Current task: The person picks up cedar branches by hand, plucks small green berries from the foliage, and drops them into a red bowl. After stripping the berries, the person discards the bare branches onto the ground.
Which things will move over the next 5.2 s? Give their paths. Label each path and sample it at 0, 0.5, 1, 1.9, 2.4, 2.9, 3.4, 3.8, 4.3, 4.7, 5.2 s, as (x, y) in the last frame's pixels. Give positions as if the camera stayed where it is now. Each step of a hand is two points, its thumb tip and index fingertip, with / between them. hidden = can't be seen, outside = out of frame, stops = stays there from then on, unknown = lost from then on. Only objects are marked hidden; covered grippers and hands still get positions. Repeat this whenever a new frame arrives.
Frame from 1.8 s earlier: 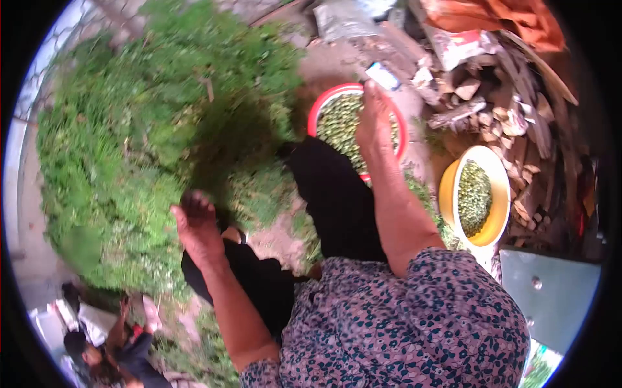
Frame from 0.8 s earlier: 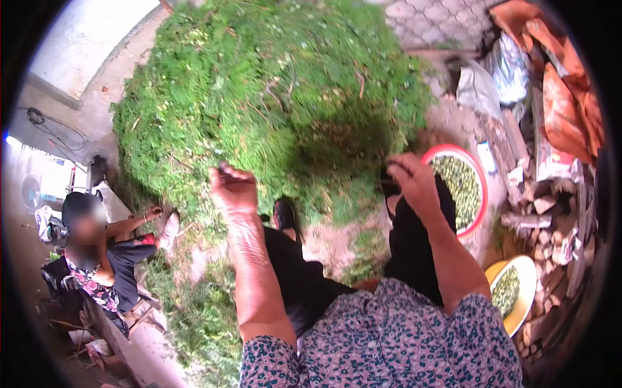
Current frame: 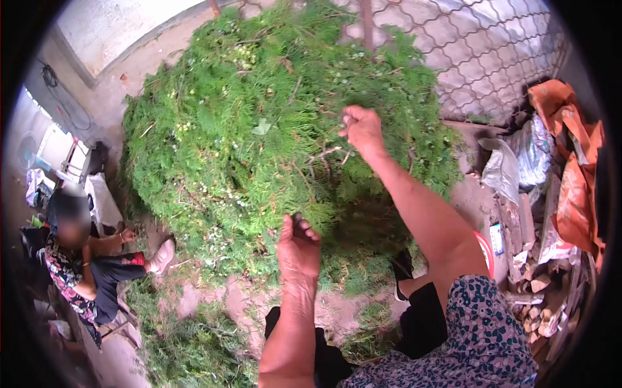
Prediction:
green cedar sprig with berries: hidden hidden (283, 126) (299, 214) (307, 201) (314, 192) (329, 188) (336, 189) (343, 188) (347, 190) (290, 209)
left hand: (283, 216)/(296, 217) (293, 211)/(306, 212) (280, 208)/(293, 207) (289, 206)/(286, 198) (290, 202)/(279, 186) (308, 197)/(302, 194) (340, 207)/(339, 207) (344, 209)/(344, 204) (348, 209)/(336, 227) (346, 206)/(343, 216) (273, 217)/(279, 211)
right hand: (345, 119)/(342, 115) (341, 121)/(336, 109) (303, 127)/(299, 119) (328, 265)/(325, 256) (365, 202)/(356, 188) (345, 215)/(340, 207) (343, 203)/(350, 189) (352, 200)/(349, 202) (349, 205)/(351, 189) (375, 187)/(369, 184) (472, 224)/(471, 227)

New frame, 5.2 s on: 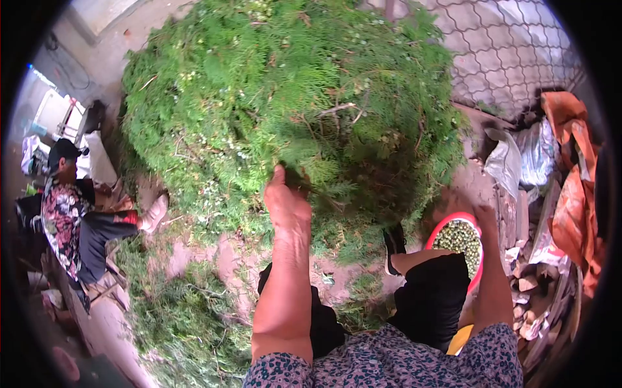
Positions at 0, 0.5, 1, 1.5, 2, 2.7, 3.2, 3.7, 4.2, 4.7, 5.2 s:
green cedar sprig with berries: hidden hidden (228, 145) (245, 140) (291, 173) (310, 170) (311, 184) (313, 180) (309, 183) (306, 187) (305, 186)
left hand: (277, 166)/(284, 161) (154, 253)/(165, 250) (161, 233)/(169, 225) (178, 212)/(186, 207) (233, 168)/(229, 158) (333, 191)/(336, 188) (317, 178)/(316, 168) (320, 184)/(317, 180) (322, 184)/(320, 178) (318, 188)/(313, 194) (314, 186)/(315, 181)
right hand: (474, 205)/(473, 209) (459, 204)/(459, 203) (231, 165)/(226, 146) (256, 135)/(253, 125) (305, 168)/(297, 161) (320, 186)/(313, 162) (337, 172)/(333, 158) (327, 170)/(327, 172) (328, 171)/(319, 159) (318, 179)/(322, 167) (314, 184)/(312, 171)

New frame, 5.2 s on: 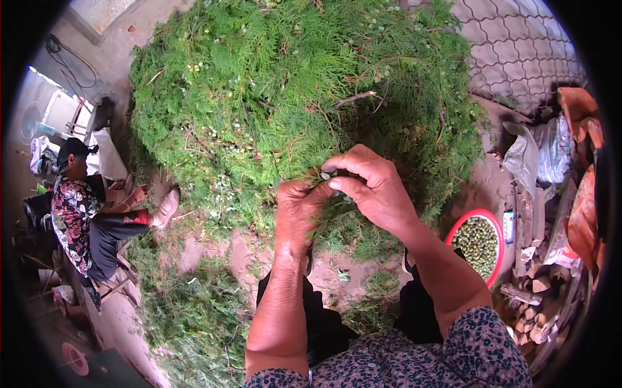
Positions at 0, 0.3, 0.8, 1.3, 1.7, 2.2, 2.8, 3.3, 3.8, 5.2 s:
green cedar sprig with berries: (325, 184) (330, 179) (334, 160) (319, 170) (321, 163) (337, 158) (341, 158) (240, 170) (143, 239) (305, 187)
handful of small green berries: hidden hidden hidden hidden hidden hidden hidden (349, 177) (333, 194) hidden
left hand: (334, 184)/(335, 178) (337, 186)/(308, 149) (338, 183)/(319, 143) (317, 164)/(313, 160) (327, 172)/(323, 160) (334, 184)/(329, 169) (333, 186)/(327, 184) (255, 172)/(256, 173) (142, 245)/(146, 247) (286, 207)/(294, 197)
right hand: (335, 182)/(333, 167) (337, 182)/(333, 167) (346, 170)/(343, 167) (331, 183)/(332, 169) (340, 177)/(338, 164) (345, 167)/(346, 159) (346, 173)/(348, 158) (351, 154)/(344, 159) (334, 176)/(333, 185) (341, 180)/(340, 171)

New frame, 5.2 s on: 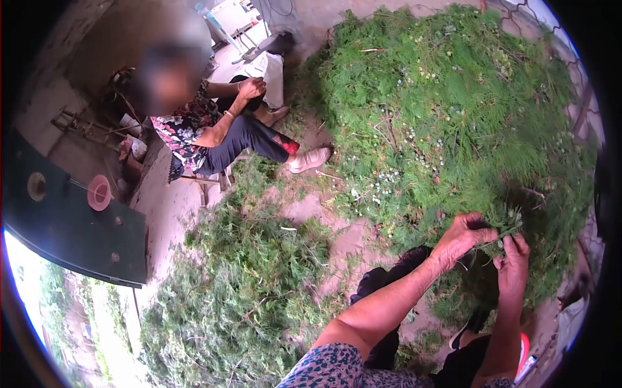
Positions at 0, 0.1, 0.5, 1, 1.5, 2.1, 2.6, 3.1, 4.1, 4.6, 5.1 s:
green cedar sprig with berries: (498, 229) (502, 226) (502, 225) (499, 215) (311, 170) (348, 214) (349, 242) (345, 245) (400, 209) (357, 225) (382, 184)
handful of small green berries: hidden hidden hidden hidden (495, 247) (483, 246) (480, 255) (479, 260) (479, 259) hidden hidden
left hand: (494, 233)/(493, 230) (496, 234)/(496, 226) (492, 237)/(491, 232) (494, 228)/(496, 218) (314, 172)/(312, 172) (349, 221)/(349, 222) (350, 244)/(351, 245) (345, 245)/(346, 248) (399, 211)/(399, 211) (353, 222)/(353, 219) (388, 188)/(387, 186)
right hand: (513, 239)/(513, 234) (507, 237)/(510, 233) (512, 234)/(514, 228) (516, 227)/(514, 225) (498, 238)/(494, 234) (488, 235)/(482, 236) (485, 245)/(480, 245) (482, 248)/(477, 247) (481, 248)/(476, 246) (485, 260)/(481, 258) (484, 254)/(481, 251)

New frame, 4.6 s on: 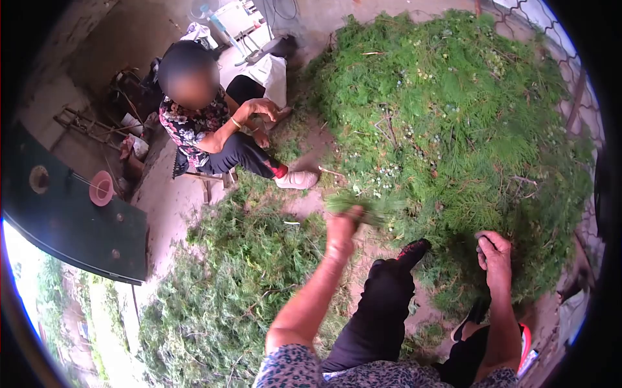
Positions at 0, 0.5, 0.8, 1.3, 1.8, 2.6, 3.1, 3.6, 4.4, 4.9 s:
green cedar sprig with berries: (362, 208) (384, 168) (482, 166) (494, 214) (491, 216) (492, 221) (486, 222) (490, 221) (479, 209) (477, 221)
left hand: (358, 204)/(358, 203) (389, 172)/(388, 171) (472, 172)/(471, 177) (493, 221)/(494, 223) (496, 225)/(500, 213) (491, 240)/(490, 226) (490, 227)/(489, 219) (497, 218)/(497, 219) (484, 209)/(486, 205) (481, 216)/(483, 217)
right hand: (482, 238)/(479, 237) (481, 233)/(478, 230) (493, 225)/(488, 224) (515, 213)/(515, 204) (505, 218)/(506, 205) (509, 220)/(507, 212) (499, 222)/(498, 218) (516, 217)/(509, 215) (492, 219)/(494, 209) (487, 215)/(488, 209)

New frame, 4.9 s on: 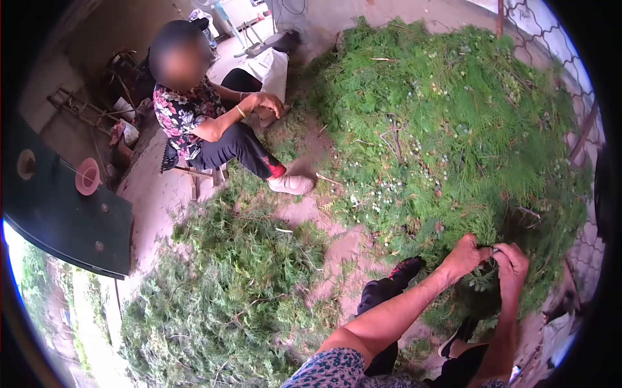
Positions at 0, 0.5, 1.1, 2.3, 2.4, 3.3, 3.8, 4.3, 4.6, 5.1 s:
green cedar sprig with berries: (486, 257) (483, 235) (484, 235) (495, 231) (500, 231) (508, 248) (508, 248) (503, 249) (500, 248) (500, 253)
handful of small green berries: hidden (492, 258) hidden hidden hidden hidden hidden (518, 276) (521, 275) (513, 281)
left hand: (491, 252)/(491, 252) (481, 229)/(482, 230) (495, 246)/(495, 246) (481, 211)/(480, 219) (485, 215)/(484, 222) (512, 262)/(505, 249) (502, 264)/(502, 250) (505, 254)/(500, 252) (503, 259)/(499, 253) (514, 269)/(512, 263)
right hand: (497, 252)/(498, 247) (499, 244)/(498, 234) (495, 252)/(499, 237) (512, 266)/(510, 265) (506, 266)/(506, 261) (520, 266)/(520, 261) (531, 255)/(529, 246) (520, 257)/(516, 253) (524, 258)/(522, 251) (519, 264)/(515, 255)

